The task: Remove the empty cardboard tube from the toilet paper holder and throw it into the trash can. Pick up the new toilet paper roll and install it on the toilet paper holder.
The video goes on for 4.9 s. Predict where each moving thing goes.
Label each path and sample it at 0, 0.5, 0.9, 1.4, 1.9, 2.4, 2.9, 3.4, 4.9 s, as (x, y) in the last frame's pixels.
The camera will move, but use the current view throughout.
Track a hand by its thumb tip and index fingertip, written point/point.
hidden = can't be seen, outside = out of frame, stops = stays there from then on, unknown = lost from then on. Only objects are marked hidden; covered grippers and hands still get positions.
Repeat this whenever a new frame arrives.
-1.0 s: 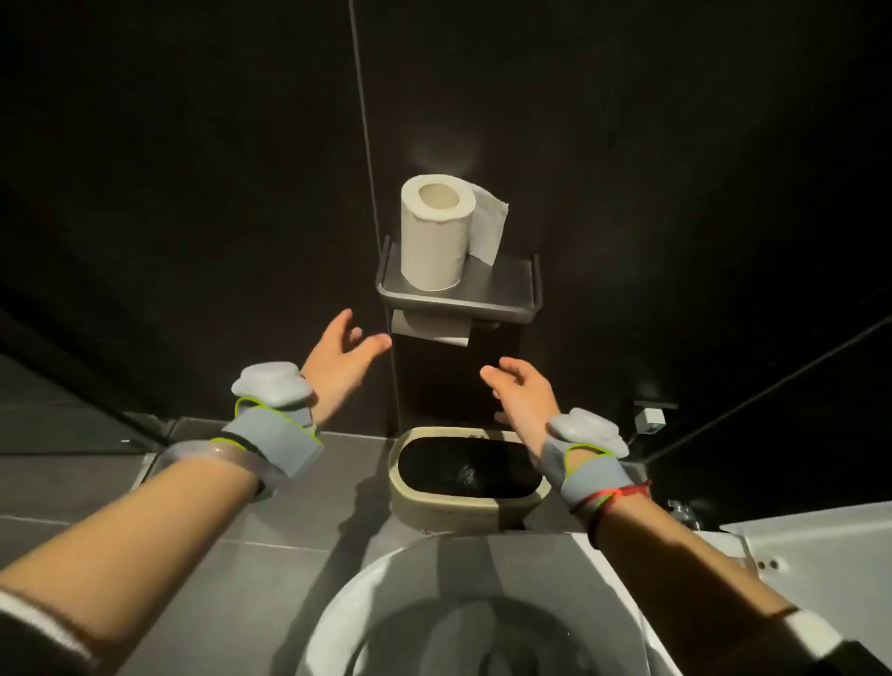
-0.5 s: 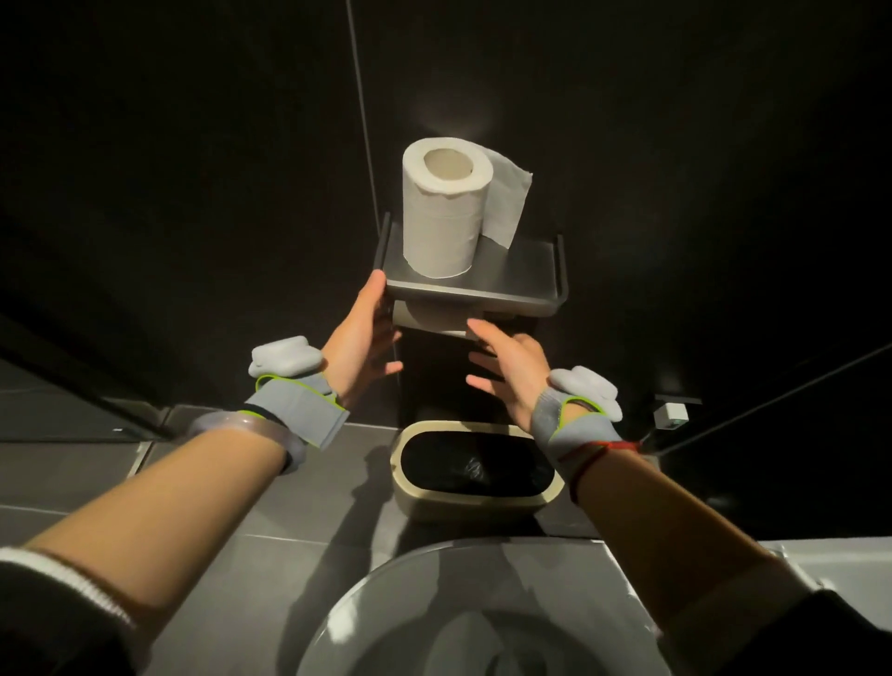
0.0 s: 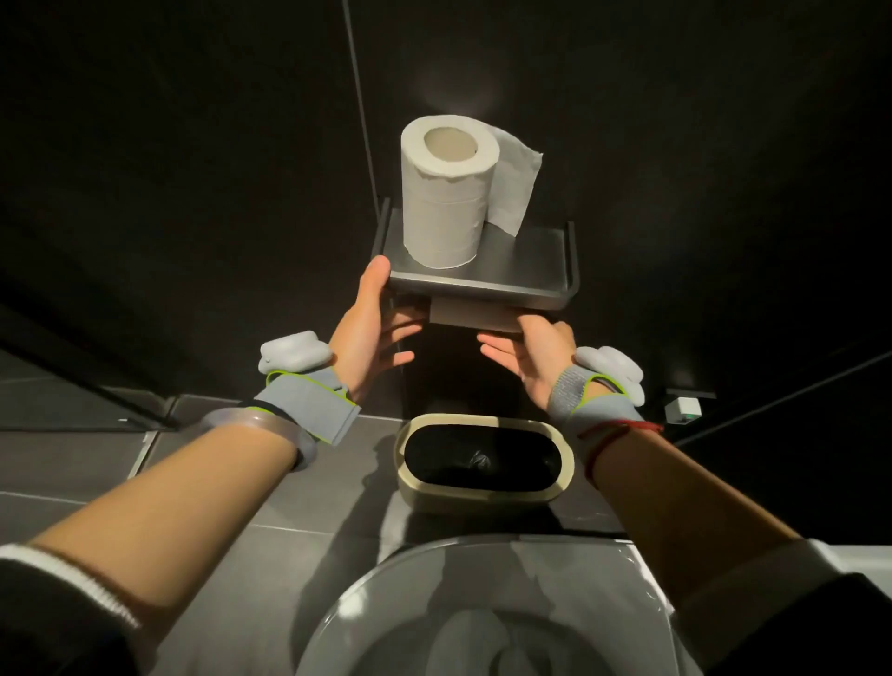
empty cardboard tube: (477, 315) (567, 324) (537, 429) (511, 430) (482, 462) stops
white toilet paper roll: (447, 191) (447, 191) (447, 191) (447, 191) (447, 191) (447, 191) (447, 191) (453, 185) (641, 383)
left hand: (383, 260)/(405, 286) (384, 262)/(416, 286) (386, 261)/(416, 285) (385, 263)/(419, 286) (385, 262)/(416, 286) (386, 250)/(398, 290) (457, 200)/(380, 152) (493, 196)/(405, 151) (722, 440)/(743, 281)
right hand: (509, 323)/(509, 322) (590, 318)/(585, 327) (537, 429)/(535, 428) (519, 425)/(526, 424) (525, 404)/(527, 422) (562, 325)/(568, 357) (587, 190)/(594, 220) (489, 138)/(517, 173) (670, 258)/(584, 309)

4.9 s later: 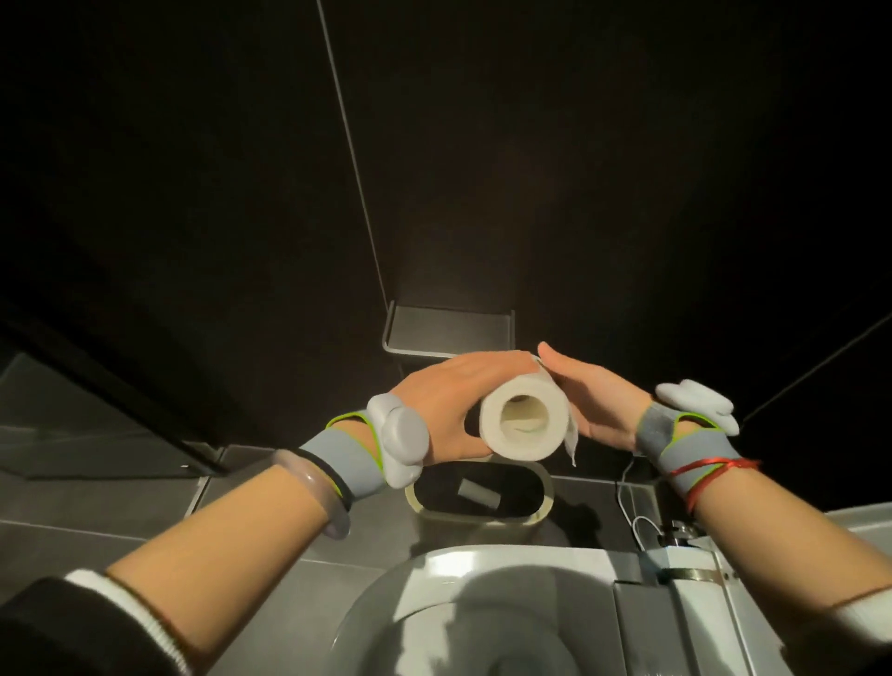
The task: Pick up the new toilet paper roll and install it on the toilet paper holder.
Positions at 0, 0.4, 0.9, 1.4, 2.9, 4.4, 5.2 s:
white toilet paper roll: (525, 413) (499, 411) (497, 422) (503, 445) (513, 377) (438, 377) (437, 381)
left hand: (530, 433)/(545, 362) (500, 457)/(500, 368) (470, 472)/(460, 378) (483, 439)/(455, 420) (418, 376)/(380, 338) (409, 395)/(401, 393) (409, 417)/(402, 426)
right hand: (530, 347)/(502, 372) (522, 377)/(492, 389) (517, 398)/(498, 410) (514, 429)/(504, 434) (524, 361)/(530, 369) (450, 396)/(464, 392) (440, 423)/(451, 422)

